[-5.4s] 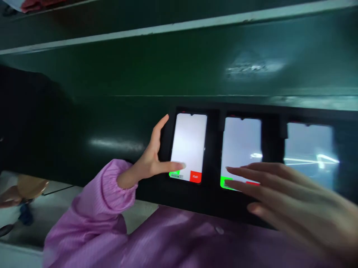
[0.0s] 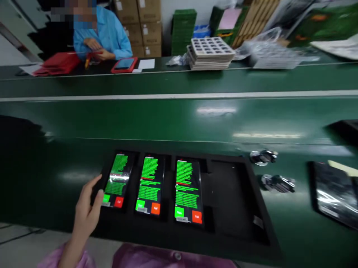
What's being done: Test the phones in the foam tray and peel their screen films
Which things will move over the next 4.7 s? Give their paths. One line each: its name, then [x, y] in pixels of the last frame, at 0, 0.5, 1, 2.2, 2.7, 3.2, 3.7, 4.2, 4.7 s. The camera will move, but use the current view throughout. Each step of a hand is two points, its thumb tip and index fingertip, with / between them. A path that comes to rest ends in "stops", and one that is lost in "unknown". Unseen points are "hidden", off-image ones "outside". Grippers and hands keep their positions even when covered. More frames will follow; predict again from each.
left hand: [99, 189]/[100, 177] [142, 210]/[146, 187] [107, 228]/[115, 201] [145, 187]/[151, 177] [98, 202]/[99, 185] [106, 208]/[106, 187] [101, 216]/[104, 196] [104, 219]/[108, 197] [103, 218]/[108, 197]

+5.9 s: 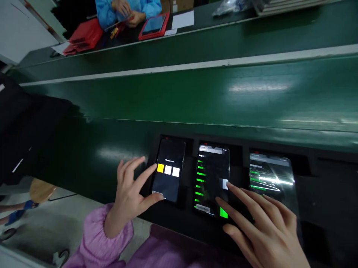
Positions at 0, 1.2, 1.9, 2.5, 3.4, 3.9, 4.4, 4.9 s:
black foam tray of phones: [239, 192] [239, 192] [239, 192] [239, 192] [239, 192] [239, 192] [239, 192] [256, 160]
clear screen film: [169, 169] [169, 169] [169, 169] [169, 169] [169, 169] [169, 169] [169, 169] [177, 148]
left hand: [161, 191]/[155, 165] [148, 156]/[152, 145] [150, 158]/[152, 145] [174, 160]/[172, 146] [166, 166]/[166, 152] [165, 167]/[168, 153] [163, 164]/[165, 152] [155, 172]/[141, 149]
right hand: [228, 220]/[219, 200] [232, 220]/[222, 202] [231, 219]/[222, 202] [277, 180]/[266, 163] [271, 181]/[256, 169] [210, 171]/[205, 158] [205, 169]/[206, 158] outside

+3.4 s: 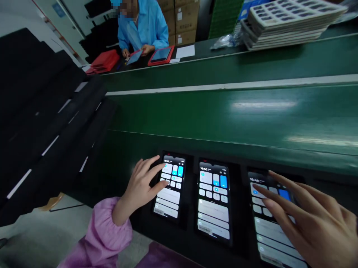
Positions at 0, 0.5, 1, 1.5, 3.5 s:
black foam tray of phones: [242, 210] [242, 210] [242, 210] [243, 176] [327, 111]
clear screen film: [170, 188] [170, 188] [170, 188] [174, 161] [265, 109]
left hand: [165, 179]/[166, 165] [165, 179]/[168, 166] [163, 176]/[165, 165] [155, 184]/[143, 161] [320, 214]/[330, 223]
right hand: [267, 200]/[253, 187] [206, 186]/[203, 173] [202, 184]/[204, 173] outside unknown

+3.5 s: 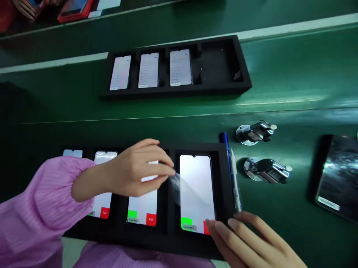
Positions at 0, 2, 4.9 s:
clear screen film: [190, 199] [198, 187] [198, 187]
clear screen film: [143, 197] [136, 192] [97, 166]
clear screen film: [102, 190] [102, 190] [67, 187]
left hand: [160, 170]/[167, 175] [97, 161]/[104, 159] [52, 170]/[51, 181]

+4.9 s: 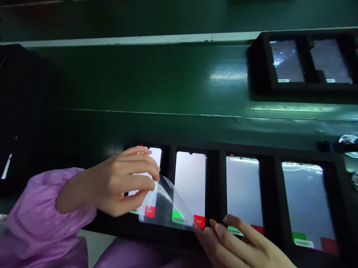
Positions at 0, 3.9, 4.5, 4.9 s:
clear screen film: [165, 203] [191, 183] stops
clear screen film: [148, 179] [112, 195] [137, 180] [138, 164]
left hand: [149, 180]/[153, 196] [96, 182]/[100, 190] [121, 161]/[129, 164] [92, 161]/[100, 153]

